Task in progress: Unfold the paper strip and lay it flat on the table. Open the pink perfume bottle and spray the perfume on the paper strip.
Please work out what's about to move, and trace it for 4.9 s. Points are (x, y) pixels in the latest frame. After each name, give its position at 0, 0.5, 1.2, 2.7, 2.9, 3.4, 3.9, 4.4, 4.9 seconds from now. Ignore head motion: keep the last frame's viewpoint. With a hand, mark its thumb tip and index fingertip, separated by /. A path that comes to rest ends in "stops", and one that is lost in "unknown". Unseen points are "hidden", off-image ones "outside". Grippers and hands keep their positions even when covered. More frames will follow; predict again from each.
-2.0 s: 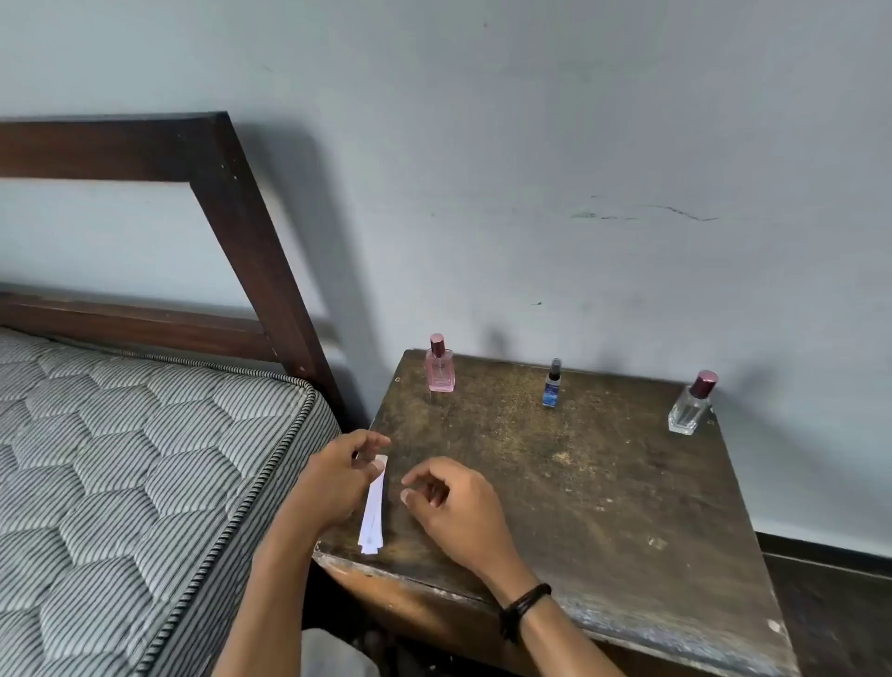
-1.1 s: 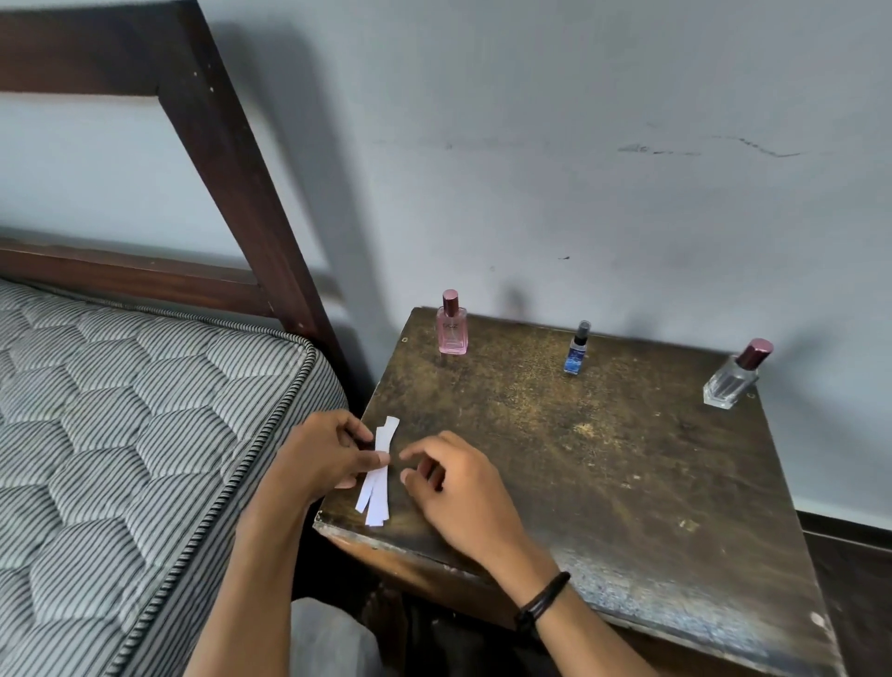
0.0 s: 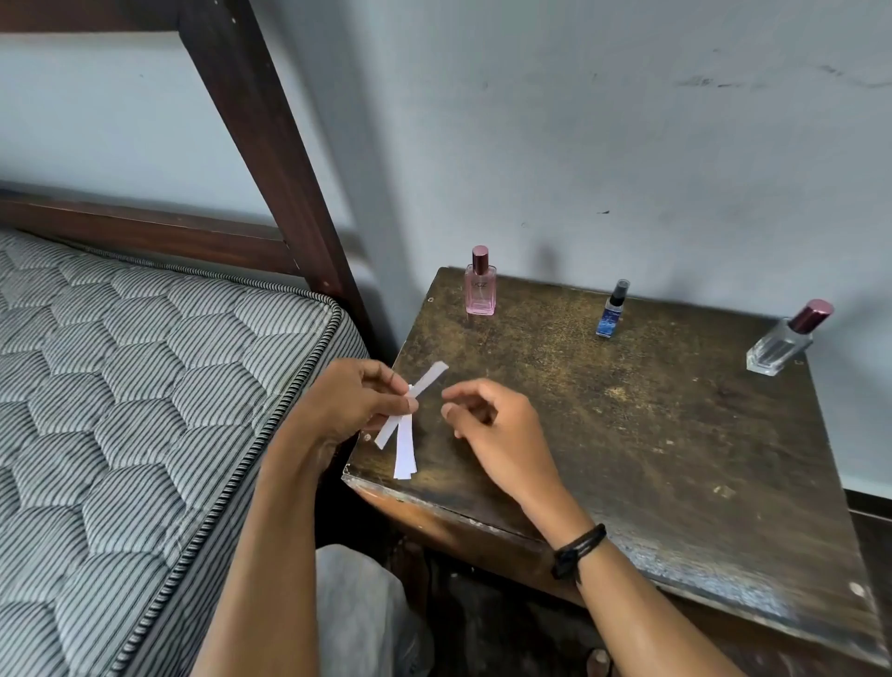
white paper strip: (411, 402) (458, 412) (499, 407) (487, 402) stops
pink perfume bottle: (481, 290) (481, 290) (481, 290) (481, 290) (481, 290) (481, 290) (481, 290) (485, 290) (513, 312)
pink perfume cap: (479, 260) (479, 260) (479, 260) (479, 260) (479, 260) (479, 260) (479, 260) (483, 260) (506, 269)
left hand: (414, 412)/(403, 398) (461, 427)/(453, 418) (488, 449)/(471, 456) (461, 364)/(465, 359) (465, 364)/(470, 360) (446, 337)/(453, 328) (496, 292)/(464, 270) (496, 285)/(475, 274) (511, 309)/(504, 289)
right hand: (447, 407)/(442, 399) (475, 380)/(473, 375) (512, 369)/(512, 372) (501, 441)/(526, 428) (498, 445)/(527, 423) (507, 398)/(530, 410) (510, 388)/(531, 409) (510, 387)/(530, 407) (542, 346)/(550, 338)

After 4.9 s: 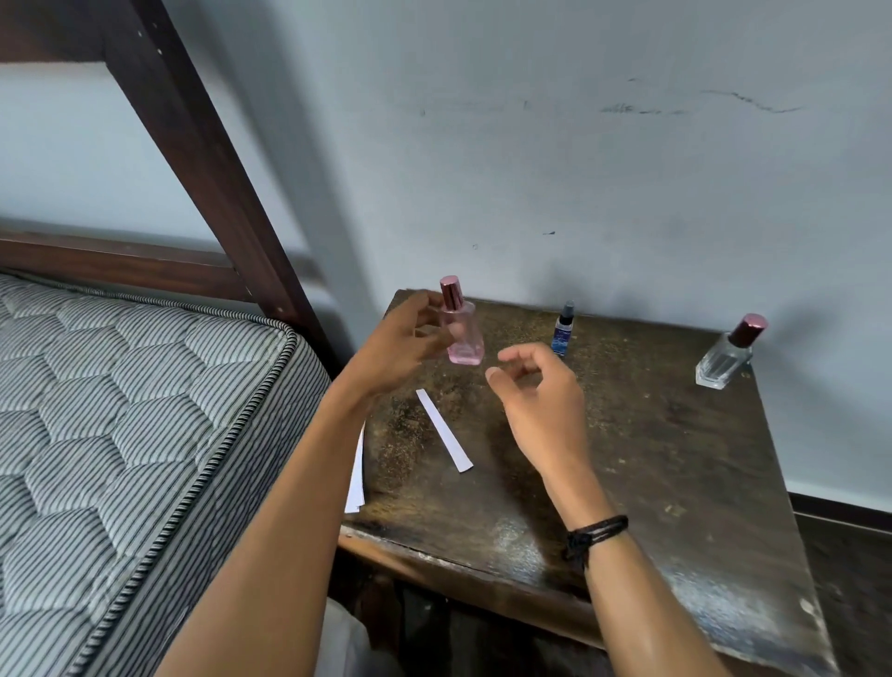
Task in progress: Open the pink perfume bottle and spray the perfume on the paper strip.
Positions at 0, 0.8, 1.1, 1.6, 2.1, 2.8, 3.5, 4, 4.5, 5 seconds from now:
white paper strip: (445, 430) (445, 430) (445, 430) (445, 430) (445, 430) (445, 430) (445, 430) (445, 430) (445, 434) (457, 450)
pink perfume bottle: (463, 334) (457, 368) (456, 376) (454, 393) (466, 398) (479, 401) (495, 386) (499, 385) (508, 389) (514, 387)
pink perfume cap: (452, 292) (447, 318) (439, 327) (429, 346) (439, 349) (392, 340) (399, 380) (395, 384) hidden hidden
left hand: (459, 331)/(453, 311) (466, 347)/(465, 329) (460, 347)/(465, 350) (420, 354)/(426, 335) (439, 344)/(443, 340) (387, 331)/(390, 334) (403, 385)/(404, 368) (423, 409)/(417, 358) (455, 442)/(440, 404) (450, 390)/(436, 365)
right hand: (491, 368)/(498, 359) (460, 374)/(469, 364) (460, 371)/(464, 365) (447, 381)/(452, 370) (453, 372)/(453, 354) (464, 376)/(457, 367) (498, 358)/(477, 349) (501, 353)/(480, 336) (510, 356)/(479, 335) (513, 356)/(484, 335)

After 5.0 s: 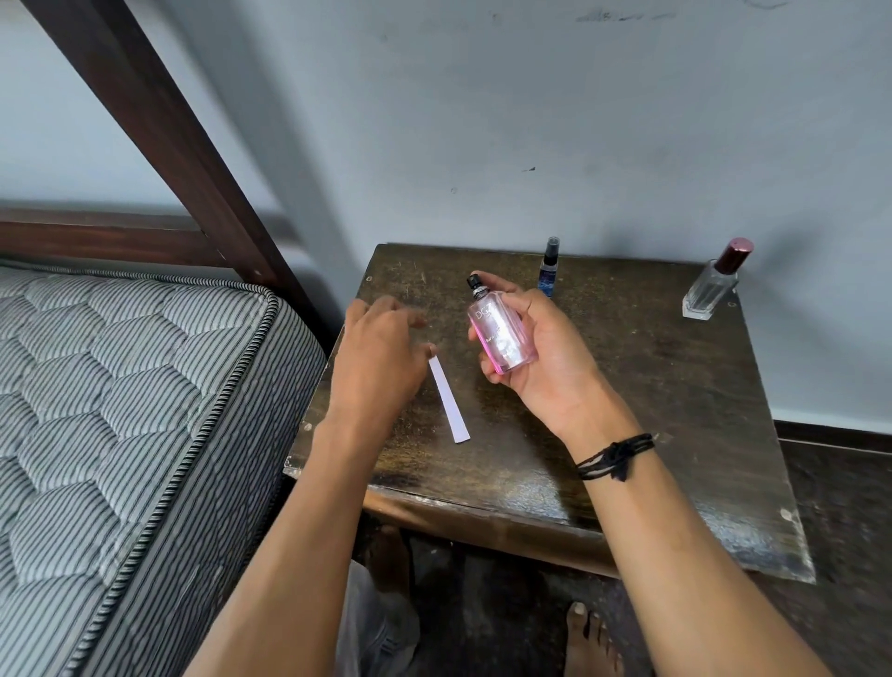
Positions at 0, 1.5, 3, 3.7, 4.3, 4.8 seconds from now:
white paper strip: (447, 398) (425, 356) (411, 338) (412, 345) (416, 354) (431, 383)
pink perfume bottle: (500, 331) (486, 357) (445, 361) (453, 357) (467, 342) (492, 334)
left hand: (436, 340)/(421, 316) (412, 312)/(413, 307) (391, 290)/(399, 291) (386, 292)/(395, 293) (406, 301)/(411, 301) (436, 331)/(442, 329)
right hand: (497, 298)/(467, 280) (467, 316)/(450, 298) (427, 360)/(421, 325) (429, 357)/(429, 319) (443, 343)/(445, 299) (474, 304)/(478, 292)

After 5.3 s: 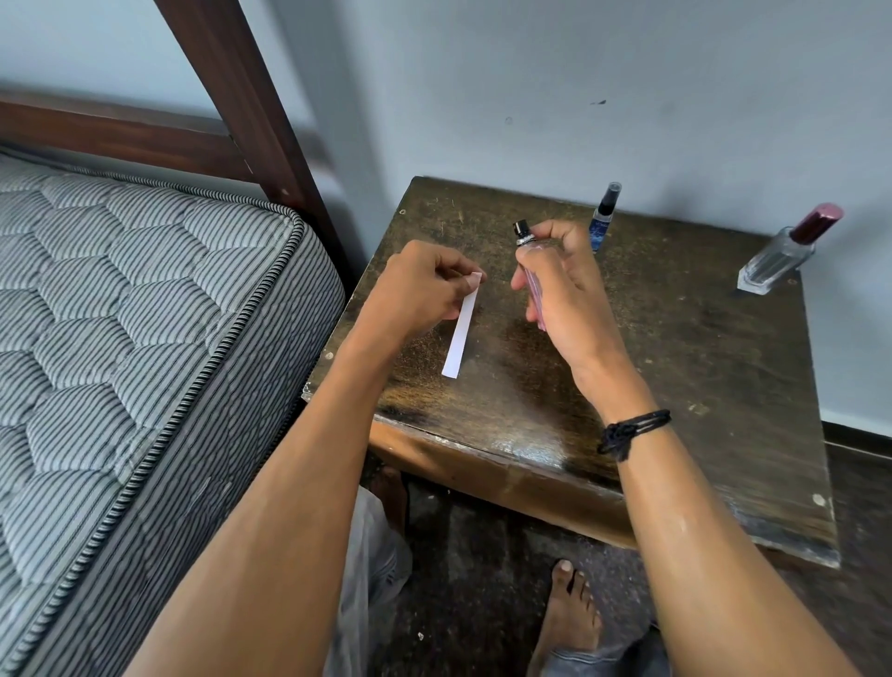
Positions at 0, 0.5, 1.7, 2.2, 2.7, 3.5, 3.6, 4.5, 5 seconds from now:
pink perfume bottle: (534, 283) (534, 285) (515, 301) (507, 302) (506, 304) (508, 299) (510, 301) (551, 297) (606, 295)
pink perfume cap: hidden hidden (435, 236) (465, 244) (470, 251) (477, 257) (479, 258) (530, 251) (627, 250)
left hand: (475, 275)/(479, 276) (473, 293)/(475, 289) (432, 239)/(431, 220) (457, 247)/(464, 222) (465, 254)/(468, 234) (470, 262)/(475, 239) (472, 264)/(477, 242) (537, 272)/(531, 223) (460, 271)/(477, 247)
right hand: (522, 245)/(523, 236) (520, 245)/(520, 236) (493, 268)/(498, 257) (482, 278)/(486, 268) (474, 285)/(502, 266) (476, 281)/(501, 262) (476, 282)/(500, 265) (531, 290)/(543, 255) (613, 302)/(629, 260)

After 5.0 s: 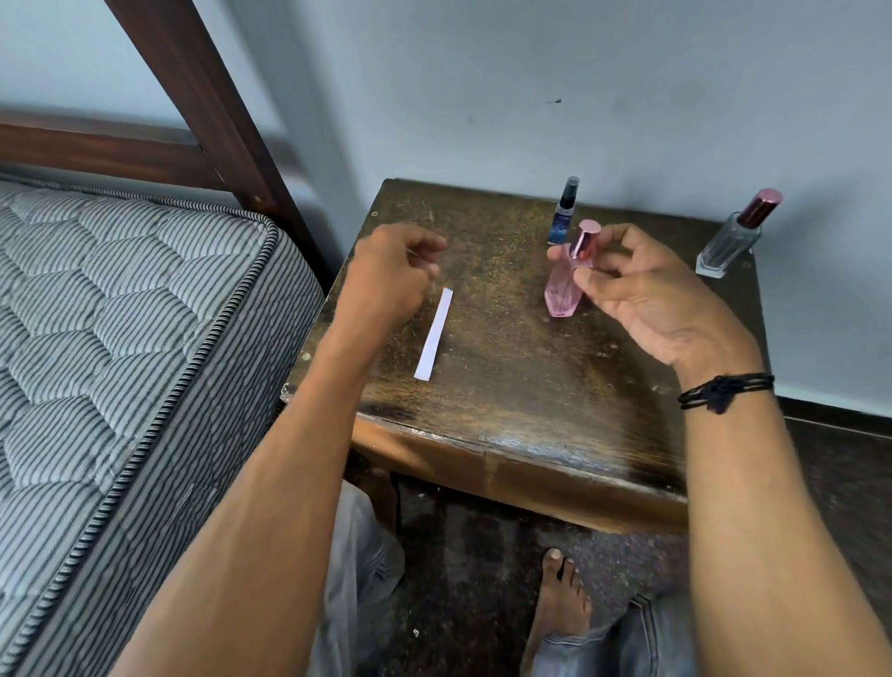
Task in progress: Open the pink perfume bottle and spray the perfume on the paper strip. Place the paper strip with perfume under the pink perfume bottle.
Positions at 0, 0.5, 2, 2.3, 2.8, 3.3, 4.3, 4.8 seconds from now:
white paper strip: (435, 334) (434, 335) (422, 285) (420, 270) (421, 274) (424, 263) (446, 236) (431, 259)
left hand: (429, 268)/(445, 244) (448, 295)/(450, 281) (408, 246)/(402, 239) (403, 236)/(398, 229) (400, 235)/(395, 228) (404, 233)/(399, 226) (431, 246)/(425, 239) (419, 210)/(415, 196)
right hand: (575, 291)/(588, 250) (583, 302)/(583, 248) (454, 310)/(451, 282) (449, 313)/(444, 294) (451, 312)/(446, 306) (445, 298)/(443, 287) (470, 260)/(472, 249) (466, 315)/(460, 308)

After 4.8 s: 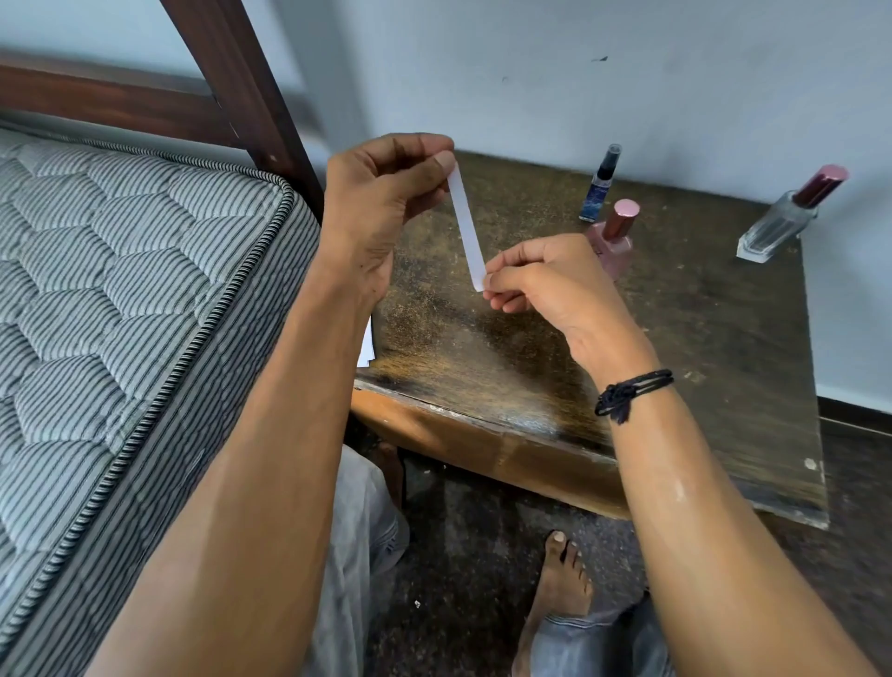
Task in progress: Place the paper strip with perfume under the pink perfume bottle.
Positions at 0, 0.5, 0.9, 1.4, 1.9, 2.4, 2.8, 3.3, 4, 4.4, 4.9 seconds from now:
white paper strip: (466, 223) (478, 245) (478, 238) (457, 222) (462, 217) (469, 221) (456, 219) (441, 221) (428, 263) (431, 233) (438, 220)
left hand: (450, 172)/(447, 156) (442, 172)/(439, 165) (445, 205)/(448, 245) (445, 196)/(445, 203) (447, 187)/(450, 193) (458, 199)/(463, 208) (441, 189)/(445, 197) (434, 192)/(437, 202) (431, 218)/(435, 221) (354, 190)/(370, 197) (401, 248)/(417, 229)
right hand: (492, 289)/(487, 282) (490, 276)/(488, 270) (492, 269)/(489, 262) (484, 281)/(481, 268) (486, 280)/(487, 263) (488, 280)/(488, 264) (486, 278)/(486, 265) (486, 265)/(487, 263) (435, 199)/(429, 192) (443, 189)/(438, 188) (437, 187)/(436, 186)

